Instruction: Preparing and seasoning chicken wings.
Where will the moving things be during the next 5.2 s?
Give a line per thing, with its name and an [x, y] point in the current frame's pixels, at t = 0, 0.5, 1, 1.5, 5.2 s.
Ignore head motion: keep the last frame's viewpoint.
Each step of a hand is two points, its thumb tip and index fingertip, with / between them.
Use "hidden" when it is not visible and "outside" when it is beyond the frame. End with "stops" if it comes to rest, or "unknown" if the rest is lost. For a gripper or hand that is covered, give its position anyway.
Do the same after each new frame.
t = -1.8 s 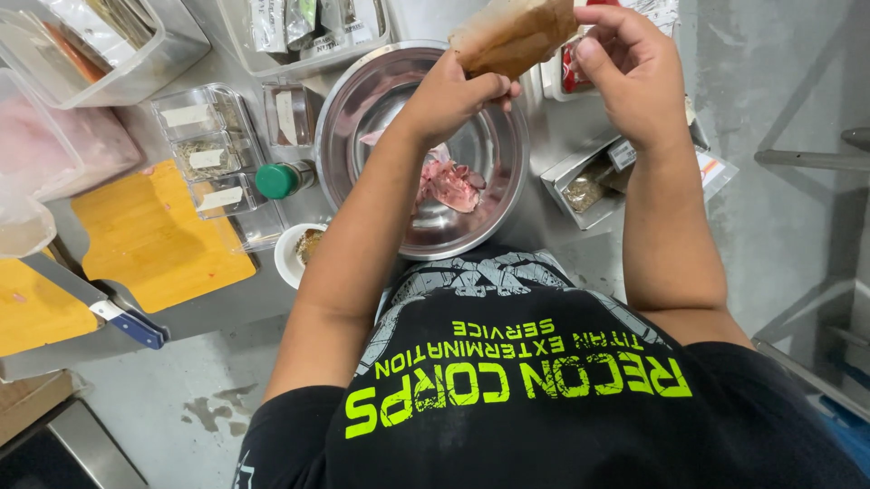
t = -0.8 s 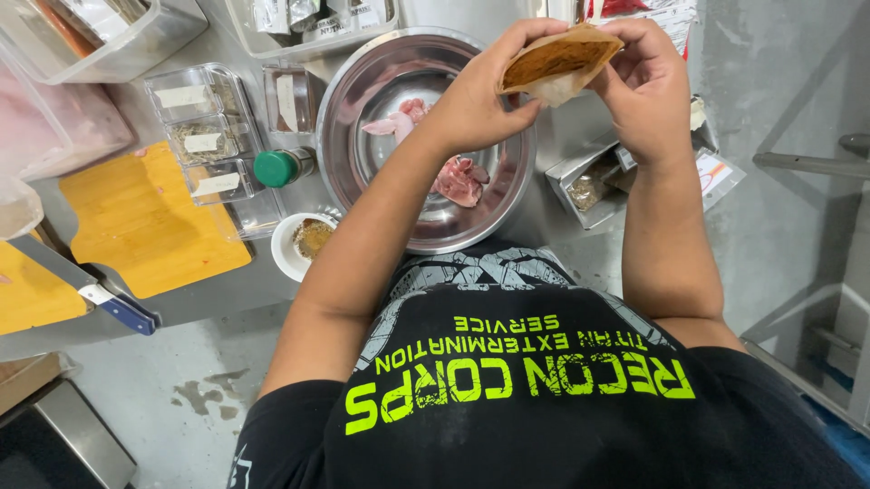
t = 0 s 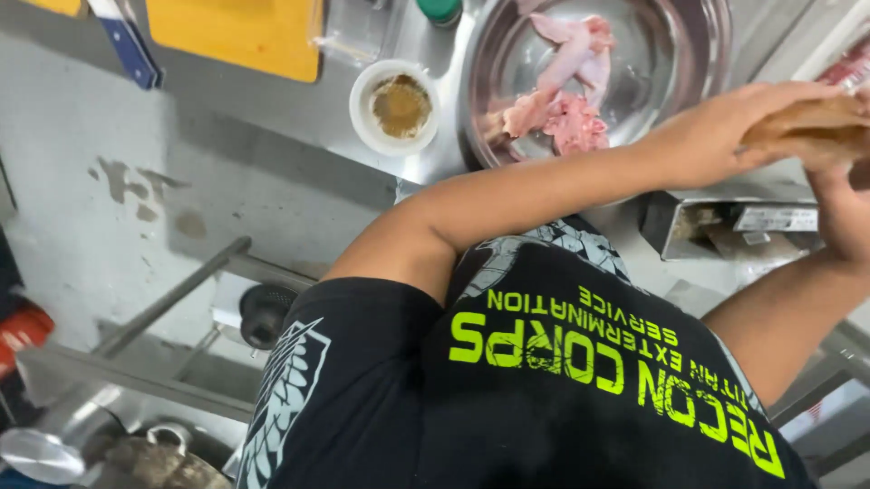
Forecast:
orange-brown spice packet: [813, 132] [831, 73] outside outside hidden
left hand: [777, 153]/[834, 79] [774, 77]/[784, 43] outside outside unknown
right hand: [807, 154]/[855, 107] [818, 95]/[857, 72] outside outside outside

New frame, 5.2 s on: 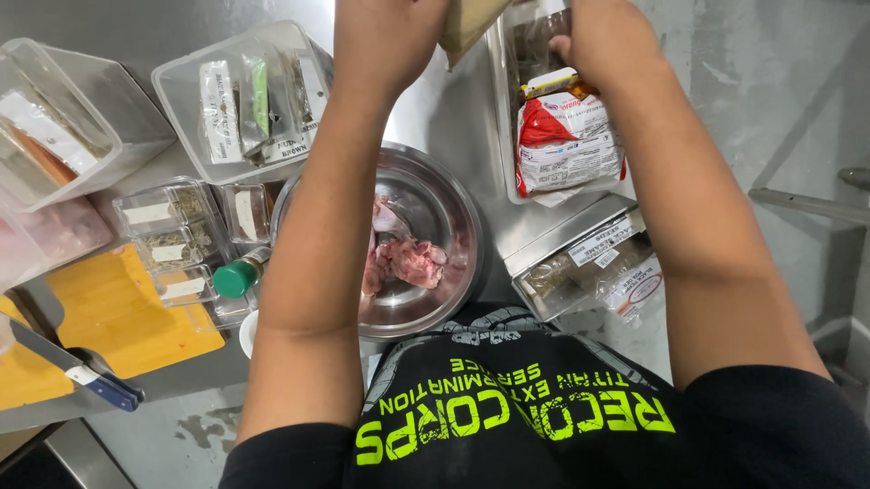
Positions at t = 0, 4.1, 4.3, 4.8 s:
Cajun powder packet: hidden [782, 43] [744, 59] [426, 201]
right hand: [562, 34]/[578, 4] outside outside/[841, 25] [504, 212]/[492, 156]

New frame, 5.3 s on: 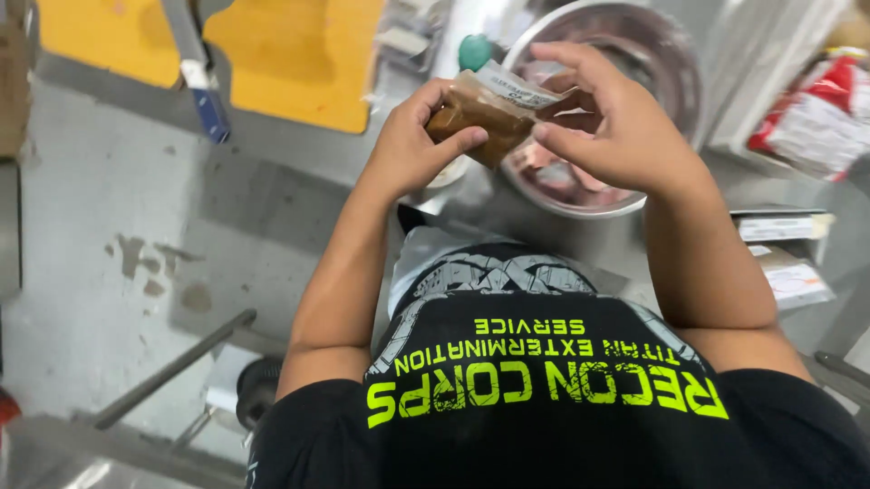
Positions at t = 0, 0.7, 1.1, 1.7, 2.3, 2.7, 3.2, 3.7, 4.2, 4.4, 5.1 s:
Cajun powder packet: [489, 114] [459, 88] [473, 91] [488, 86] [479, 85] [487, 89] [487, 90] [484, 86] [476, 82] [480, 81] [474, 92]
left hand: [483, 135]/[472, 99] [458, 117]/[433, 58] [449, 120]/[447, 84] [454, 111]/[455, 64] [447, 110]/[444, 60] [456, 118]/[452, 65] [458, 119]/[457, 78] [450, 119]/[456, 84] [458, 115]/[461, 61] [455, 113]/[462, 62] [438, 118]/[453, 59]
right hand: [545, 133]/[539, 55] [499, 88]/[492, 81] [500, 90]/[503, 81] [497, 97]/[511, 76] [490, 96]/[495, 73] [505, 98]/[510, 75] [508, 94]/[517, 68] [500, 93]/[501, 75] [491, 92]/[490, 64] [486, 88]/[492, 63] [496, 96]/[496, 78]

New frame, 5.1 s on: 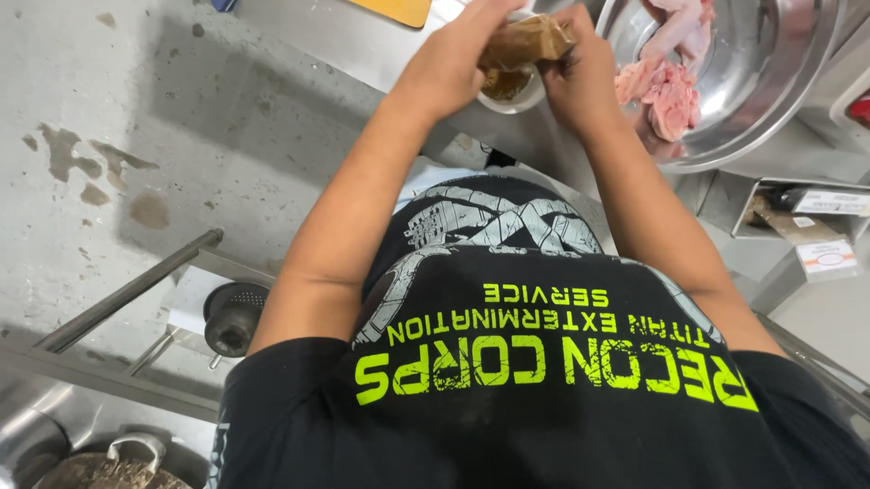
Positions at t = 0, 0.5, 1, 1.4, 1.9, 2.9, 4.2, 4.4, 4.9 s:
Cajun powder packet: [525, 43] [525, 49] [530, 30] [526, 32] [520, 39] [521, 52] [538, 54] [543, 50] [538, 45]
left hand: [477, 68]/outside [477, 76]/outside [496, 62]/outside [495, 69]/outside [497, 70]/outside [484, 69]/[501, 7] [488, 62]/[507, 1] stops
right hand: [541, 53]/[549, 32] [541, 58]/[552, 32] [531, 62]/[557, 18] [537, 61]/[566, 6] [530, 68]/[552, 23] [544, 68]/[543, 33] [558, 59]/[555, 43] [560, 56]/[552, 34] [560, 55]/[550, 31]

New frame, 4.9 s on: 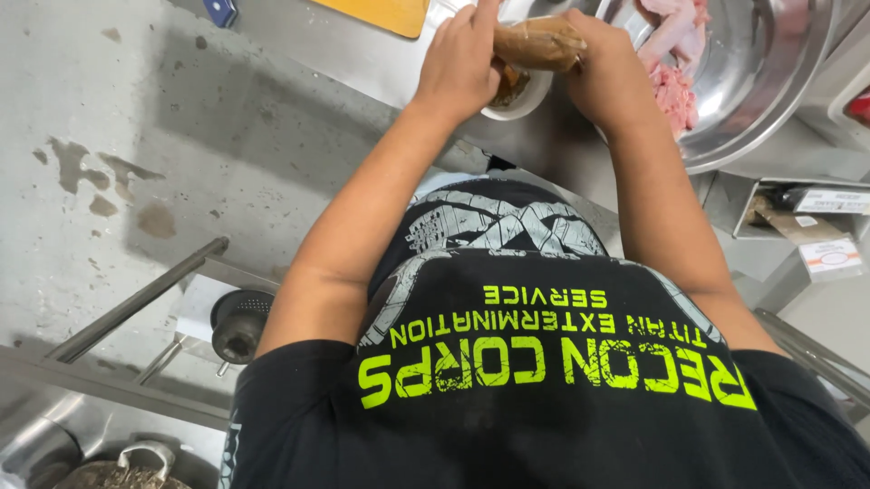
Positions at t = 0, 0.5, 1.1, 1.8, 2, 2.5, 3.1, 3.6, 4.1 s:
Cajun powder packet: [537, 43] [514, 44] [514, 49] [524, 53] [524, 55] [522, 58] [518, 53] [491, 53] [512, 38]
left hand: [486, 60]/outside [471, 67]/outside [471, 72]/[486, 11] [483, 75]/[494, 13] [483, 74]/outside [482, 71]/outside [475, 71]/outside [463, 66]/outside [486, 82]/[489, 3]
right hand: [560, 53]/[549, 29] [532, 51]/[523, 31] [532, 52]/[520, 33] [537, 57]/[524, 38] [536, 62]/[525, 40] [540, 59]/[523, 41] [537, 61]/[523, 38] [526, 72]/[518, 39] [551, 66]/[574, 19]

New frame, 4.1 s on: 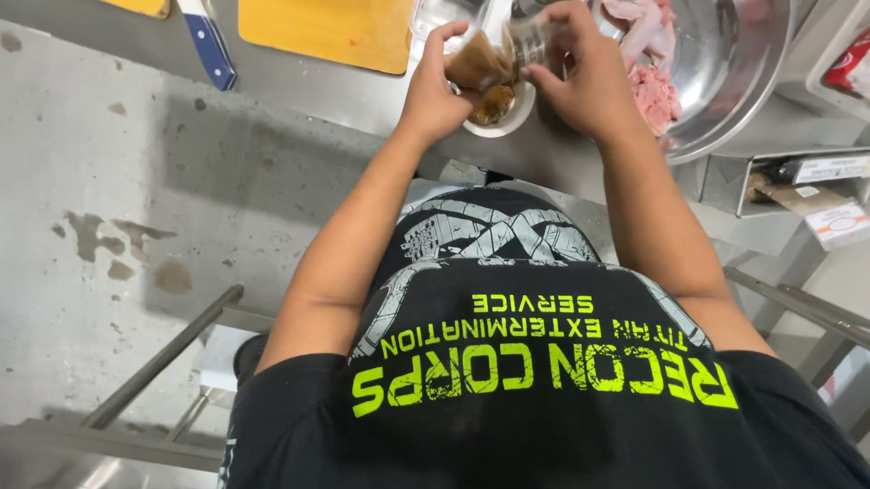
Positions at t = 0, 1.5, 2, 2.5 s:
left hand: [475, 100]/[467, 30] [555, 121]/[553, 115] [575, 97]/[574, 96] [513, 53]/[522, 61]

